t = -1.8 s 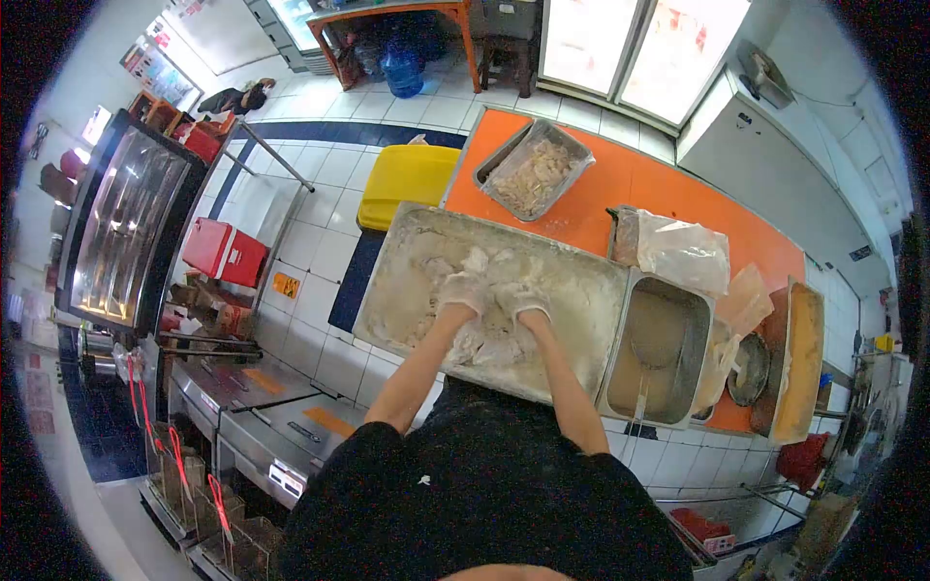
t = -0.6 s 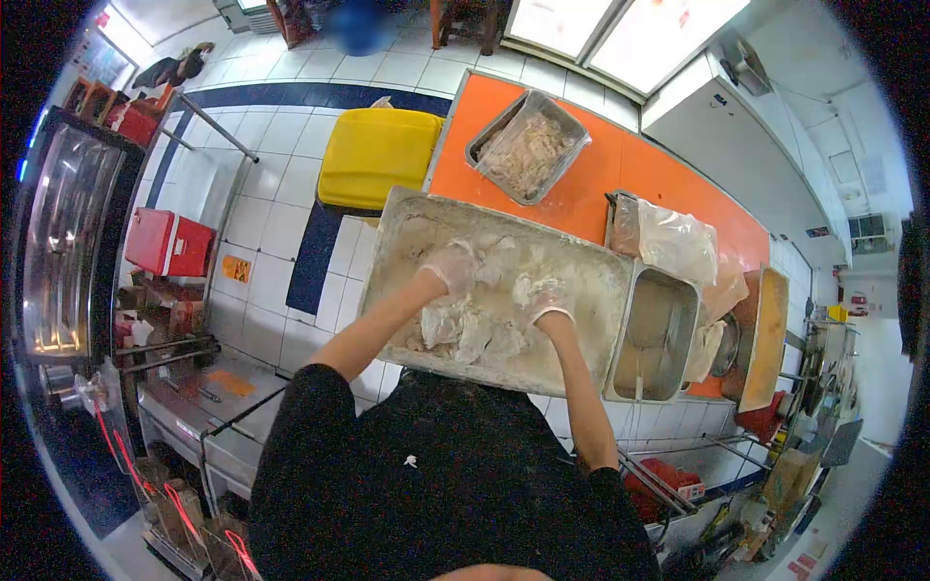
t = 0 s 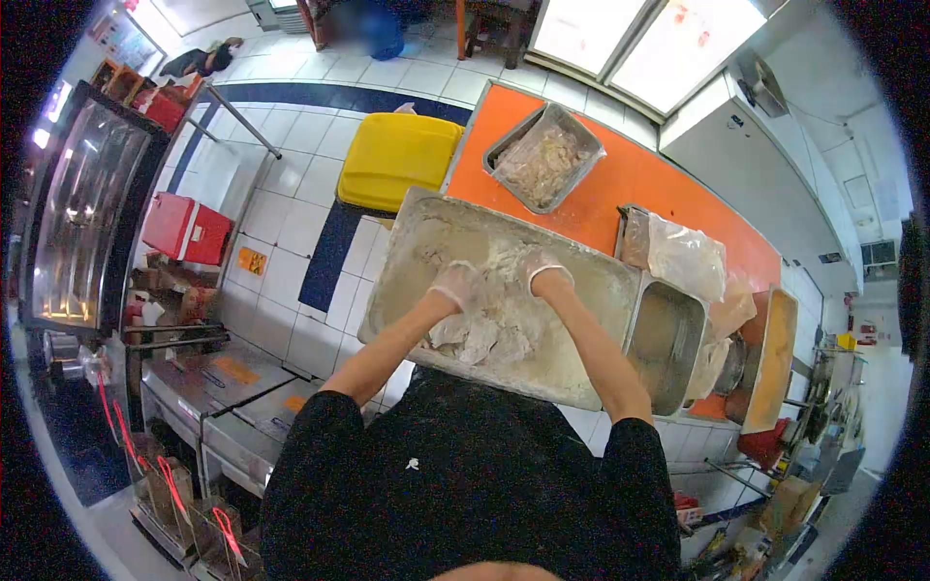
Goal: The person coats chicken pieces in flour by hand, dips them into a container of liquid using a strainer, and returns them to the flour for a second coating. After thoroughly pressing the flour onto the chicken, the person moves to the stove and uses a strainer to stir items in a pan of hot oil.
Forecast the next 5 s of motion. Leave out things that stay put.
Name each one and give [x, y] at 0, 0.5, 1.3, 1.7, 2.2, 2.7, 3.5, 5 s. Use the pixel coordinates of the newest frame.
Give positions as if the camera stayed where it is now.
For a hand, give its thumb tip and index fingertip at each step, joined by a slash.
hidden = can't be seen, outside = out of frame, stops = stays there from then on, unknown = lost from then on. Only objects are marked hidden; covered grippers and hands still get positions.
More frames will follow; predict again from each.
handful of chicken pieces: hidden [455, 251] [482, 285] [488, 279] [464, 266] [469, 278] [464, 285] [518, 260]
handful of chicken pieces: hidden [539, 298] [529, 318] [533, 320] [501, 339] [512, 339] [540, 312] [565, 303]
left hand: [473, 291]/[477, 279] [445, 269]/[449, 260] [477, 292]/[474, 276] [486, 293]/[484, 273] [460, 286]/[462, 264] [484, 294]/[476, 275] [487, 308]/[494, 294] [518, 288]/[518, 278]
right hand: [527, 271]/[526, 263] [540, 312]/[545, 298] [537, 325]/[524, 315] [527, 329]/[534, 312] [497, 359]/[507, 336] [502, 351]/[514, 330] [526, 329]/[531, 309] [537, 313]/[546, 304]

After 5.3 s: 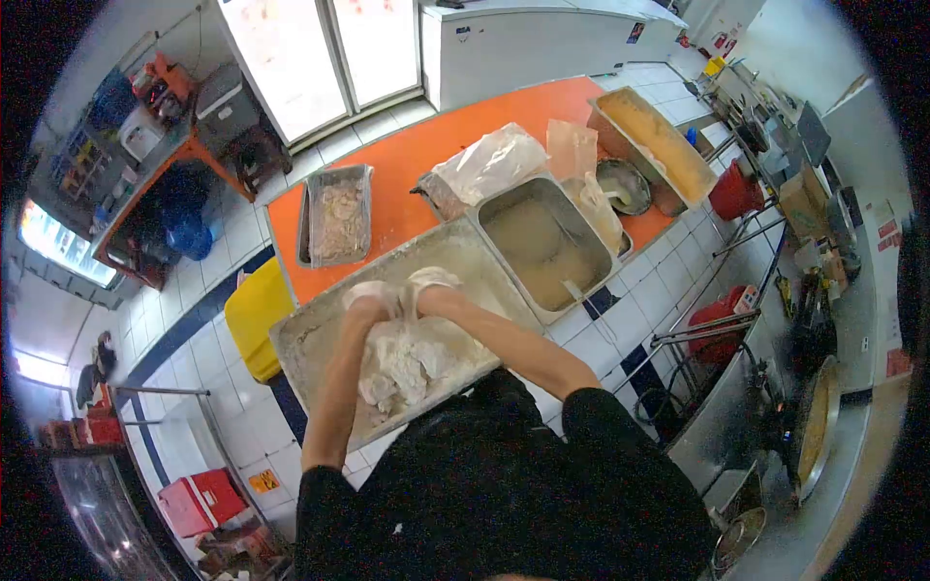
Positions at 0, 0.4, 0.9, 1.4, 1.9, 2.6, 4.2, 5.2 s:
wire mesh strainer: [539, 244] [539, 244] [539, 244] [530, 250] [538, 247] [449, 288] [527, 240] [462, 282]
handful of chicken pieces: [369, 293] [488, 230] [533, 223] [532, 231] [537, 225] [460, 269] [471, 282] [471, 282]
handful of chicken pieces: [432, 282] [583, 257] [639, 242] [624, 245] [618, 240] [602, 245] [540, 226] [472, 250]
left hand: [393, 314]/[386, 305] [504, 245]/[514, 238] [558, 229]/[551, 222] [563, 280]/[561, 279] [564, 287]/[561, 288] [497, 352]/[490, 349] [551, 269]/[552, 263] [519, 358]/[512, 351]
right hand: [419, 309]/[421, 295] [583, 279]/[573, 263] [652, 259]/[642, 240] [630, 266]/[620, 244] [627, 261]/[618, 240] [614, 265]/[607, 242] [586, 240]/[581, 237] [625, 228]/[618, 230]

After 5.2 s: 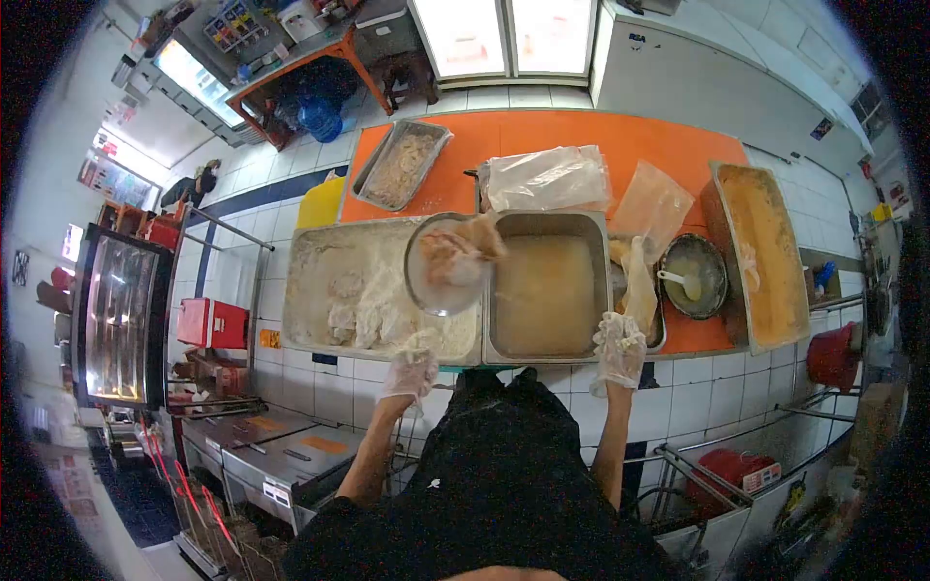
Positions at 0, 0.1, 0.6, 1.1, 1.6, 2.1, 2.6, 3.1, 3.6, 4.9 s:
wire mesh strainer: [443, 276] [437, 271] [551, 270] [526, 273] stops
left hand: [430, 370]/[430, 360] [425, 366]/[421, 351] [509, 338]/[510, 331] [350, 295]/[349, 284] [347, 318]/[353, 303] [357, 321]/[363, 316] [344, 306]/[345, 302] [338, 312]/[343, 309] [336, 301]/[336, 297] [337, 282]/[343, 278]
right hand: [611, 322]/[607, 319] [596, 317]/[591, 311] [571, 308]/[558, 312] [424, 327]/[426, 322] [384, 295]/[386, 297] [378, 300]/[380, 303] [361, 295]/[366, 295] [370, 306]/[378, 300] [379, 301]/[392, 290] [363, 285]/[383, 284]

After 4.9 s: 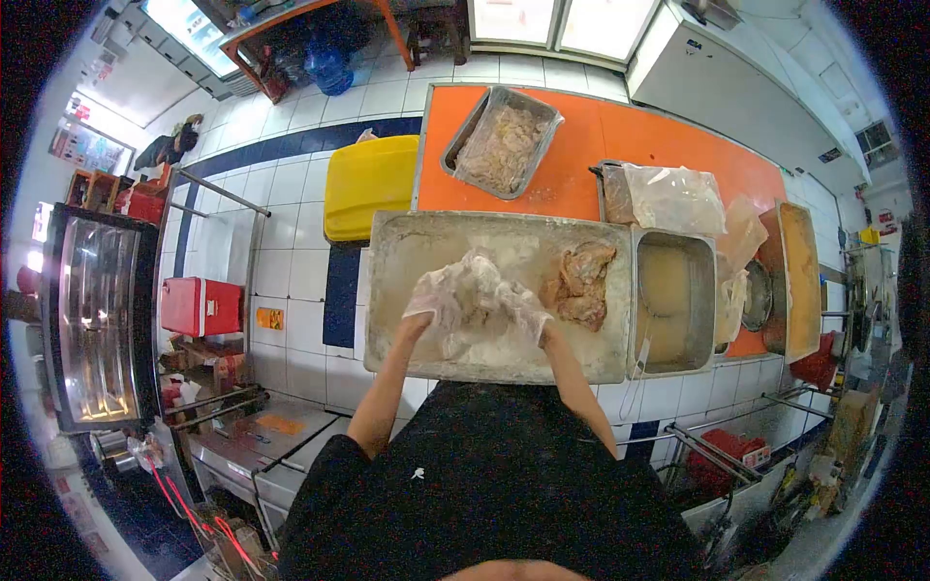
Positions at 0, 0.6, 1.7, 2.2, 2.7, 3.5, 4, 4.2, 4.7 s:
handful of chicken pieces: hidden hidden hidden hidden hidden [466, 296] [431, 279] [434, 295] [434, 296]
handful of chicken pieces: hidden hidden hidden hidden hidden [479, 333] [503, 309] [506, 310] [498, 317]
flour-coated chicken piece: [474, 272] [462, 252] stops
left hand: [450, 288]/[451, 281] [438, 285]/[439, 280] [485, 314]/[480, 311] [452, 318]/[451, 306] [455, 284]/[456, 272] [469, 306]/[468, 296] [438, 292]/[441, 283] [457, 299]/[451, 287] [454, 303]/[448, 287]
right hand: [493, 295]/[500, 288] [464, 309]/[473, 303] [505, 287]/[501, 279] [494, 325]/[492, 310] [510, 275]/[509, 259] [470, 344]/[465, 309] [488, 328]/[485, 298] [491, 323]/[492, 299] [488, 330]/[492, 314]

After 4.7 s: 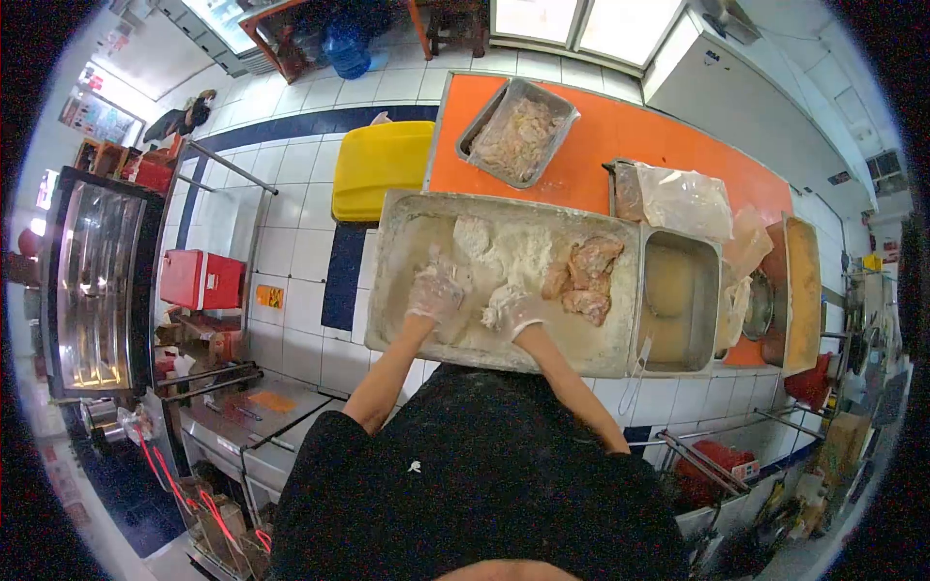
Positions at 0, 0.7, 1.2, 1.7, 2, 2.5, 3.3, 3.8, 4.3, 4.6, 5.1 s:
wire mesh strainer: [667, 293] [667, 293] [667, 293] [667, 293] [667, 293] [667, 293] [682, 300] [671, 301] [600, 305] [684, 307] [673, 303]
handful of chicken pieces: [440, 277] [456, 273] [443, 269] [473, 300] [642, 294] [686, 283] [687, 286] [679, 284] [614, 303] [615, 321] [615, 321]
handful of chicken pieces: [503, 304] [503, 285] [497, 278] [512, 308] [639, 349] [703, 382] [694, 367] [696, 366] [693, 337] [673, 296] [665, 289]
left hand: [460, 285]/[455, 269] [470, 285]/[467, 280] [452, 293]/[451, 287] [498, 316]/[489, 308] [671, 324]/[671, 327] [708, 308]/[708, 289] [673, 353]/[662, 344] [649, 383]/[649, 367] [584, 397]/[579, 405] [669, 385]/[667, 372] [674, 359]/[666, 352]
right hand: [492, 316]/[497, 300] [499, 308]/[503, 302] [496, 306]/[499, 301] [531, 325]/[531, 318] [679, 376]/[680, 361] [751, 407]/[749, 410] [727, 389]/[732, 368] [722, 384]/[724, 368] [724, 368]/[731, 347] [718, 341]/[720, 324] [699, 313]/[701, 309]

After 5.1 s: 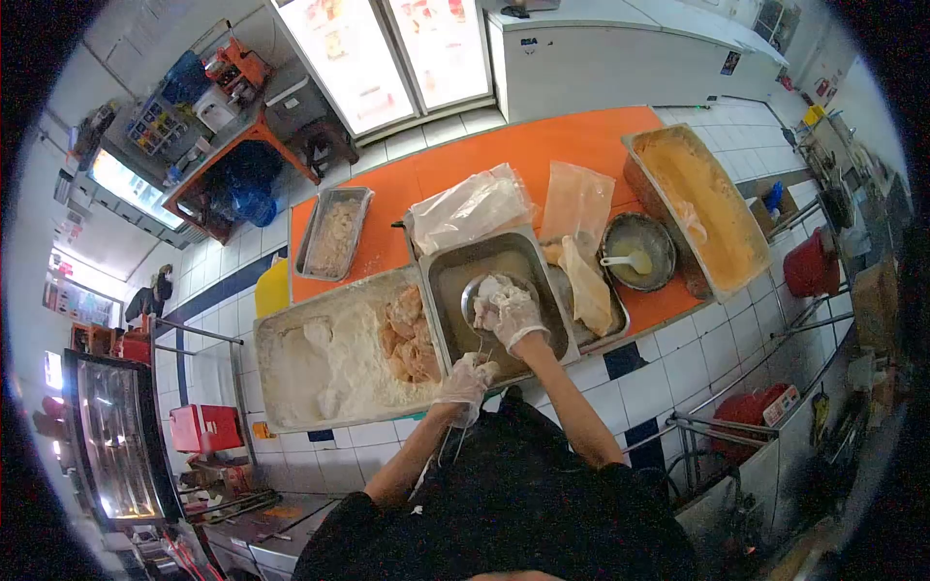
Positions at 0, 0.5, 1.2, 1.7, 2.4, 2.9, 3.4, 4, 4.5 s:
wire mesh strainer: [494, 309] [489, 311] [485, 307] [386, 323] [476, 309] stops
handful of chicken pieces: [497, 298] [490, 300] [482, 291] [402, 309] stops
left hand: [490, 366]/[487, 362] [494, 368]/[495, 357] [474, 374]/[469, 367] [376, 407]/[371, 400] [383, 361]/[384, 351] [346, 395]/[345, 381] [330, 340]/[328, 331] [290, 362]/[290, 359] [302, 368]/[302, 366]
right hand: [491, 309]/[496, 303] [511, 302]/[511, 301] [548, 321]/[547, 313] [527, 330]/[524, 321] [373, 340]/[374, 334] [343, 382]/[348, 386] [314, 348]/[318, 333] [335, 359]/[340, 352] [318, 369]/[323, 364]

